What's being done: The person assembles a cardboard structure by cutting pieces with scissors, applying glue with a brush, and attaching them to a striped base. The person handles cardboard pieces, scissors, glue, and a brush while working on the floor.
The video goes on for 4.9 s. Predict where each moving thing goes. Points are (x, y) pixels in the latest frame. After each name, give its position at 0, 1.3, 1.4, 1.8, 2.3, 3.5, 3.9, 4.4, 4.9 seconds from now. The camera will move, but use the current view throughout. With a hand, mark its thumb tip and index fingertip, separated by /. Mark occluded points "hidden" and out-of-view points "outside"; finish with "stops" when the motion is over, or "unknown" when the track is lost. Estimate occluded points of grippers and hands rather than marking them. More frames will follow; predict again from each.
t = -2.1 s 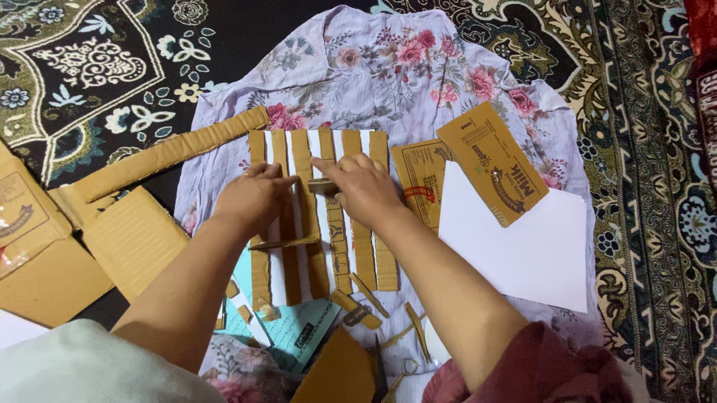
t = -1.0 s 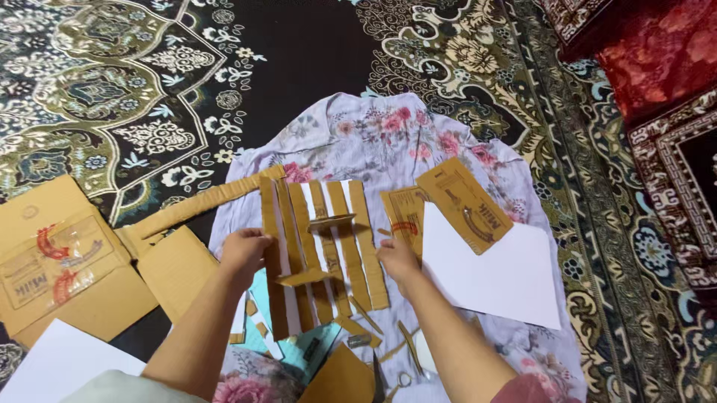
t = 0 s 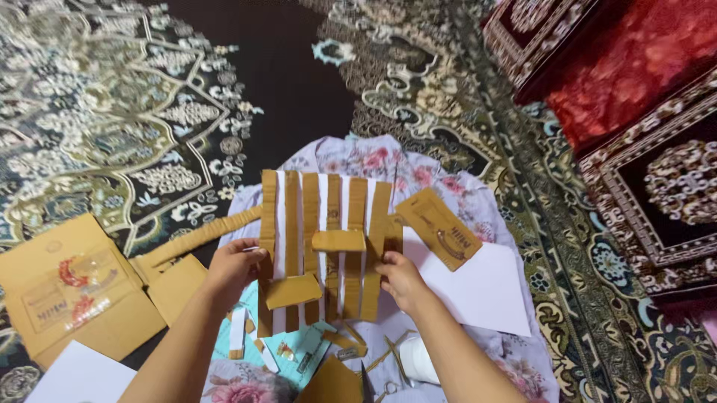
striped cardboard base: (322, 249) (313, 270) stops
small cardboard shelf piece: (338, 241) (338, 241) (338, 241) (319, 306) (315, 244) stops
left hand: (262, 253)/(264, 246) (251, 285)/(248, 279) (261, 298)/(259, 293) (275, 300)/(269, 287) (285, 303)/(283, 287) (283, 304)/(284, 288) (284, 302)/(283, 286) (316, 369)/(318, 353) (308, 371)/(313, 353)
right hand: (378, 266)/(375, 258) (362, 277)/(367, 263) (352, 298)/(354, 283) (339, 336)/(332, 301) (339, 254)/(334, 245) (334, 246)/(329, 247) stops

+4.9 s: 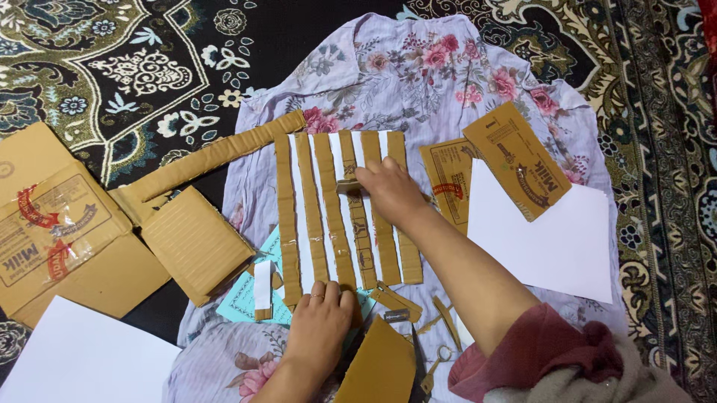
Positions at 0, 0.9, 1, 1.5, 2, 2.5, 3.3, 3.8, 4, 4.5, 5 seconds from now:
left hand: (333, 323)/(340, 305) (354, 327)/(353, 311) (350, 326)/(350, 313) (327, 324)/(349, 295) (308, 235)/(317, 221) (312, 240)/(326, 225) (311, 238)/(326, 223) (310, 245)/(326, 225) stops

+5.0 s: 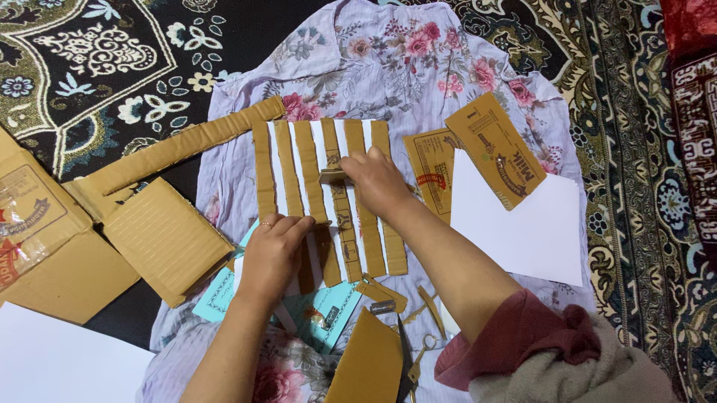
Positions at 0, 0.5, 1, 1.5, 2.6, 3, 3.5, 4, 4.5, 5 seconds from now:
small cardboard shelf piece: (334, 175) (336, 171) (352, 166) stops
small cardboard shelf piece with red mark: (319, 225) (317, 224) (311, 223) (299, 227) (303, 217) stops
larger plain cardboard rectangle: (167, 236) (167, 236) (167, 236) (167, 236) (167, 236) (167, 236) (167, 236) (167, 236) (167, 236) (155, 218)
left hand: (294, 242)/(309, 220) (294, 243)/(310, 218) (301, 238)/(305, 207) (274, 238)/(282, 224) (263, 292)/(254, 271) (294, 341)/(292, 313) (256, 356)/(269, 319) (140, 280)/(158, 256) (212, 239)/(143, 263) (165, 248)/(144, 249)
right hand: (359, 174)/(345, 168) (357, 177)/(331, 149) (325, 239)/(319, 200) (323, 232)/(314, 222) (390, 311)/(386, 306) (483, 338)/(432, 337) (458, 370)/(446, 366) (242, 323)/(240, 318) (309, 318)/(300, 311) (398, 314)/(389, 304)

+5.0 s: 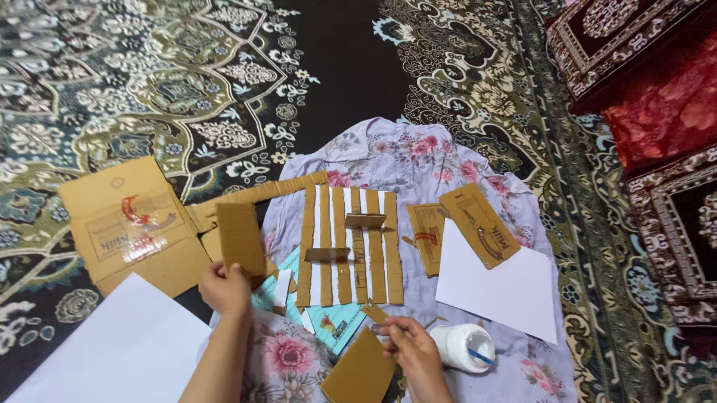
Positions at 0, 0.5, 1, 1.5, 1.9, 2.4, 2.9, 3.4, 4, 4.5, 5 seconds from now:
larger plain cardboard rectangle: (240, 238) (319, 198) (338, 183) (341, 185) (342, 184) (342, 184) (344, 184) (356, 185) (415, 256) stops
white paper sheet: (496, 284) (496, 284) (496, 284) (496, 284) (496, 284) (496, 284) (496, 284) (496, 284) (496, 284) (521, 263) (635, 209)
left hand: (237, 264)/(223, 264) (294, 207)/(291, 200) (313, 187)/(313, 182) (314, 189)/(317, 183) (315, 188)/(317, 183) (315, 190)/(316, 186) (315, 190)/(314, 191) (321, 192)/(325, 190) (385, 251)/(380, 251) (381, 256)/(376, 255) (389, 253)/(381, 251)
right hand: (394, 329)/(388, 323) (396, 309)/(387, 306) (381, 321)/(374, 316) (378, 325)/(369, 321) (378, 323)/(370, 320) (374, 324)/(366, 319) (371, 325)/(364, 321) (390, 321)/(383, 315) (494, 305)/(481, 298) (534, 276)/(522, 274) (616, 225)/(605, 207)

